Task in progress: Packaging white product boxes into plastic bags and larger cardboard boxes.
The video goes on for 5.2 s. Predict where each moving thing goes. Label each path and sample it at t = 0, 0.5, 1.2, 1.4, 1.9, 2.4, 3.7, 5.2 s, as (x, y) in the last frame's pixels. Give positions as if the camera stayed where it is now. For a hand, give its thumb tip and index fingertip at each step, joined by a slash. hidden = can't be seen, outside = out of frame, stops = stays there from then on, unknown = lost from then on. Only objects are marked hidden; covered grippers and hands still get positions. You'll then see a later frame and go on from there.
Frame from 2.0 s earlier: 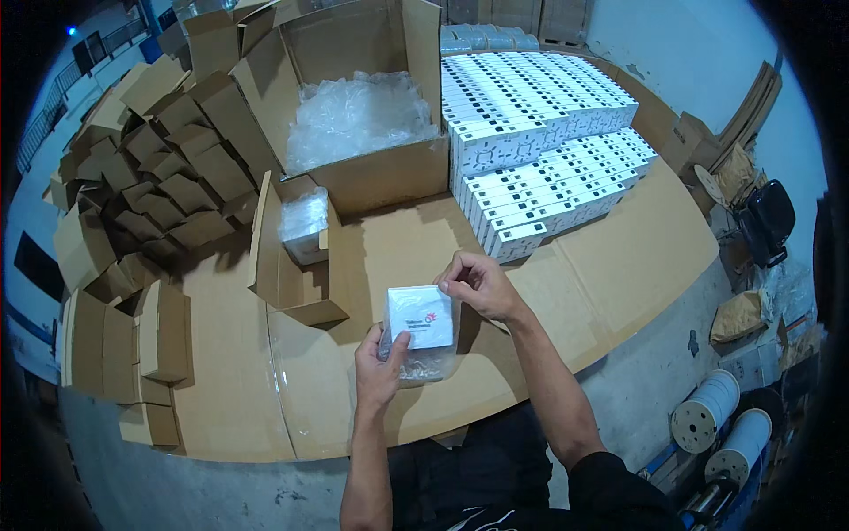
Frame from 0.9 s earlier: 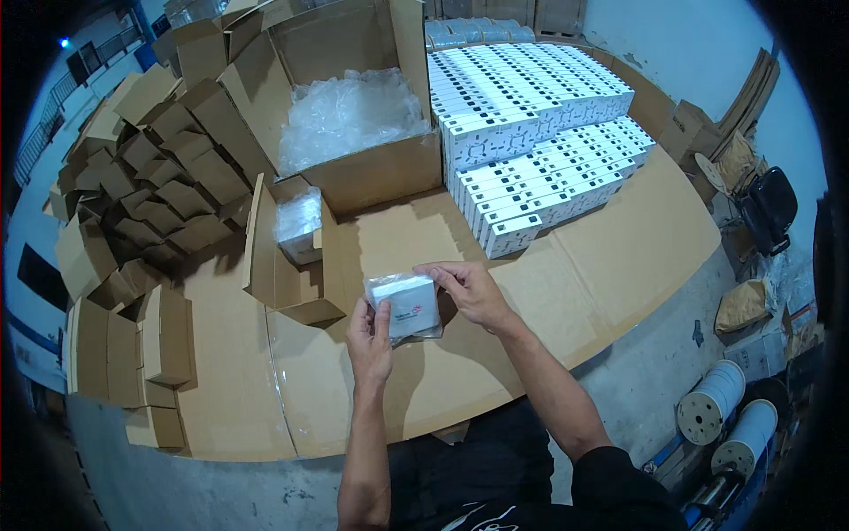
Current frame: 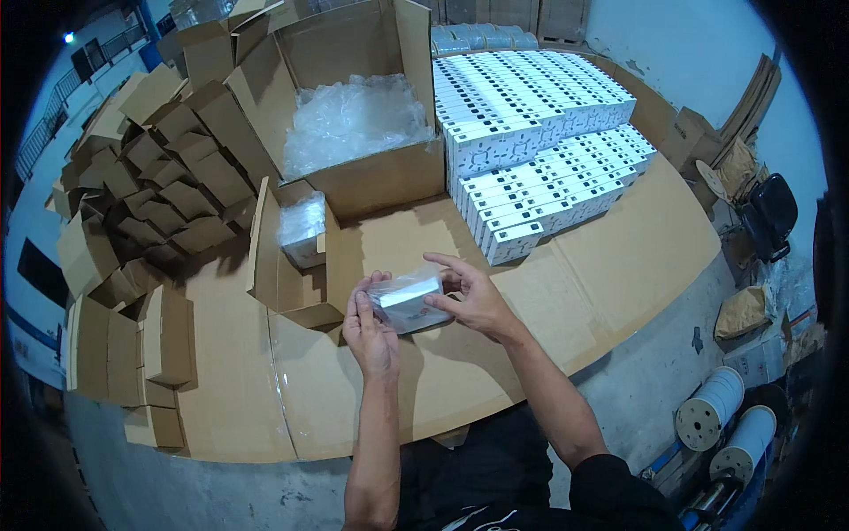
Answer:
white product box: (413, 304) (422, 320) (423, 315) (422, 320) (422, 322) (433, 287) (307, 248) (310, 257)
clear plastic bag: (409, 300) (418, 320) (419, 313) (418, 317) (422, 322) (430, 286) (305, 246) (309, 254)
left hand: (360, 293)/(371, 278) (404, 320)/(405, 311) (398, 302)/(378, 294) (395, 305)/(374, 293) (420, 326)/(414, 310) (419, 336)/(384, 303) (419, 356)/(410, 335) (408, 359)/(405, 336)
right hand: (429, 294)/(425, 261) (446, 311)/(437, 301) (458, 292)/(456, 270) (444, 319)/(432, 309) (447, 318)/(441, 301) (463, 283)/(458, 273) (334, 240)/(325, 227) (529, 257)/(535, 217)

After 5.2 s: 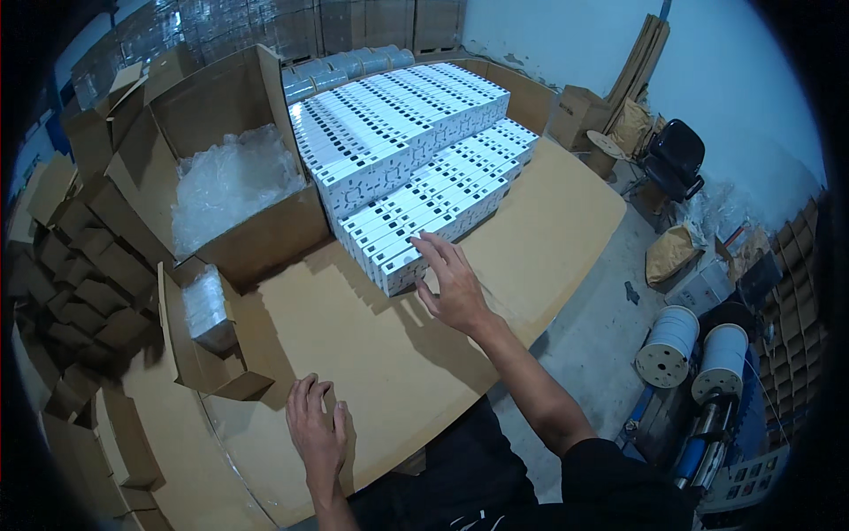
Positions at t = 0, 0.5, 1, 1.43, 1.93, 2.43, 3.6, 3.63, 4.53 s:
white product box: (407, 271) (409, 284) (334, 331) (313, 307) (316, 324) (306, 329) stops
clear plastic bag: hidden hidden hidden hidden hidden hidden (195, 112) (202, 103) (347, 395)
left hand: (338, 409)/(327, 389) (337, 409)/(325, 389) (311, 342)/(325, 337) (301, 328)/(291, 314) (309, 345)/(293, 328) (276, 262)/(252, 245) (180, 113)/(173, 117) (181, 112)/(175, 115) (299, 380)/(307, 385)
right hand: (422, 281)/(416, 241) (430, 290)/(420, 268) (361, 340)/(342, 320) (339, 310)/(343, 298) (345, 325)/(348, 303) (368, 338)/(358, 304) (367, 351)/(357, 321) (367, 347)/(358, 318) (358, 359)/(366, 369)

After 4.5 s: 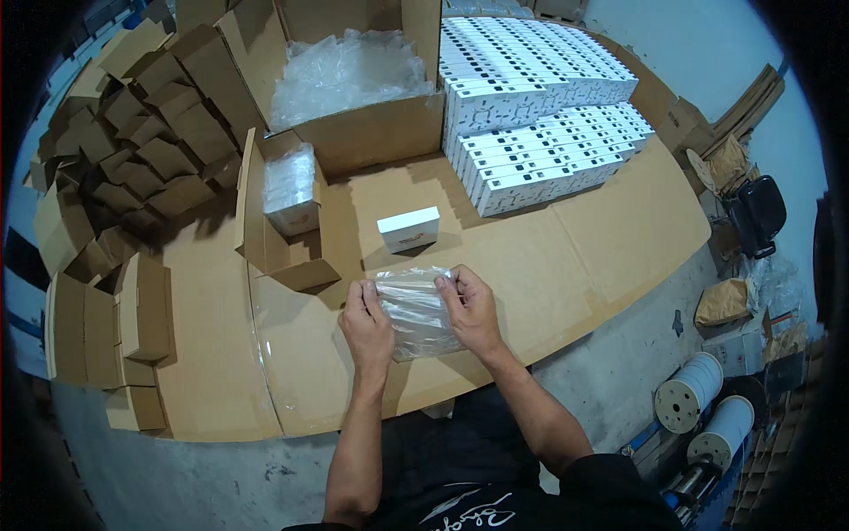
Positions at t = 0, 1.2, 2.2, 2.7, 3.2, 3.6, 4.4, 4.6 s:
clear plastic bag: (414, 312) (415, 298) (422, 307) (427, 314) (421, 306) (417, 298) (412, 288) (414, 288)
left hand: (369, 282)/(374, 290) (396, 289)/(397, 289) (402, 297)/(394, 301) (440, 331)/(404, 298) (436, 327)/(403, 290) (435, 331)/(409, 301) (424, 317)/(401, 297) (424, 316)/(401, 296)
right hand: (440, 278)/(443, 290) (432, 287)/(428, 292) (426, 280)/(422, 259) (413, 281)/(409, 270) (411, 307)/(389, 283) (406, 285)/(401, 266) (438, 232)/(429, 198) (440, 226)/(439, 197)

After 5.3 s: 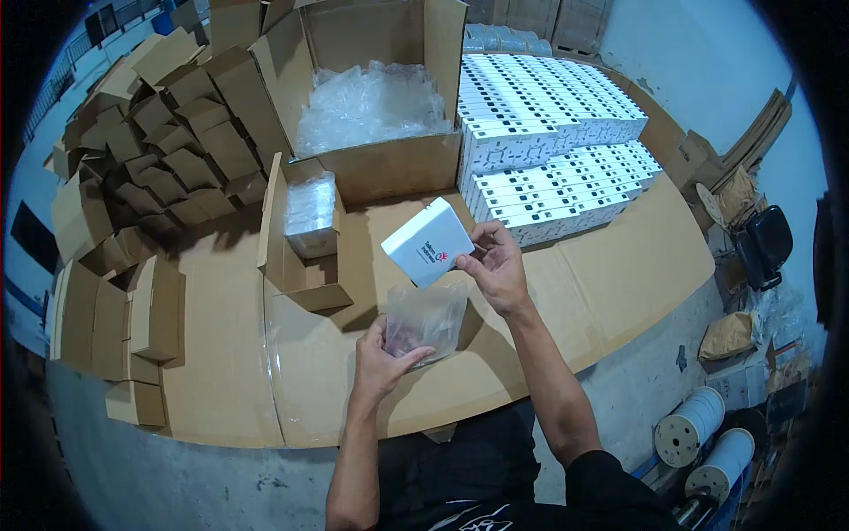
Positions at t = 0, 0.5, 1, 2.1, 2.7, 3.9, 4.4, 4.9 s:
white product box: (428, 243) (442, 245) (435, 276) (418, 313) (419, 308) (426, 312) stops
left hand: (432, 348)/(408, 322) (431, 347)/(405, 319) (429, 346)/(403, 323) (401, 299)/(402, 291) (380, 289)/(393, 275) (404, 297)/(391, 299) (407, 296)/(391, 271) (426, 318)/(419, 302)
right hand: (457, 260)/(470, 238) (467, 261)/(480, 241) (462, 272)/(469, 251) (440, 292)/(426, 287) (446, 284)/(428, 275) (447, 297)/(453, 294) (445, 310)/(436, 292) (450, 313)/(445, 296)

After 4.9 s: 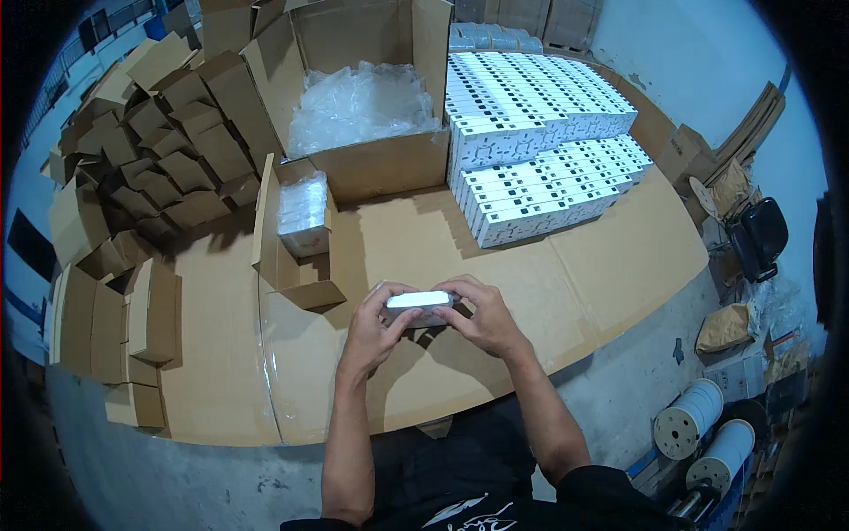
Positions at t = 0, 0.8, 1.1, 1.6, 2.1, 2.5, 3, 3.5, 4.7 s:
white product box: (419, 308) (371, 232) (320, 203) (307, 231) (306, 243) stops
clear plastic bag: (419, 308) (368, 230) (318, 200) (305, 229) (304, 241) stops
left hand: (419, 313)/(412, 297) (411, 358)/(398, 331) (412, 356)/(402, 333) (412, 356)/(403, 334) (413, 357)/(403, 334) (411, 356)/(402, 333) (397, 358)/(393, 339) (393, 351)/(388, 335) (384, 349)/(379, 335)
right hand: (443, 307)/(437, 290) (407, 246)/(405, 228) (352, 215)/(349, 200) (341, 226)/(335, 210) (336, 239)/(320, 228) (329, 240)/(326, 232) (506, 197)/(514, 160) (621, 195)/(622, 169) (617, 192)/(619, 178)

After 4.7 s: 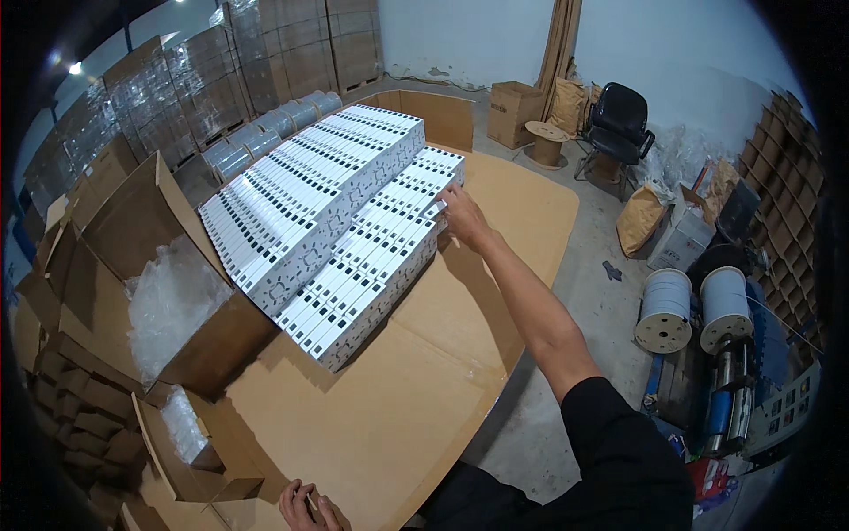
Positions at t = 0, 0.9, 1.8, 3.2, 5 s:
white product box: (436, 212) (407, 319) (289, 423) (286, 439) (286, 439)
clear plastic bag: hidden hidden hidden (162, 292) (248, 405)
left hand: (321, 499)/(309, 489) (323, 478)/(310, 463) (289, 440)/(267, 426) (153, 282)/(146, 273) (194, 411)/(196, 409)
right hand: (444, 213)/(439, 198) (431, 311)/(417, 299) (317, 415)/(316, 402) (353, 436)/(336, 411) (357, 439)/(348, 412)

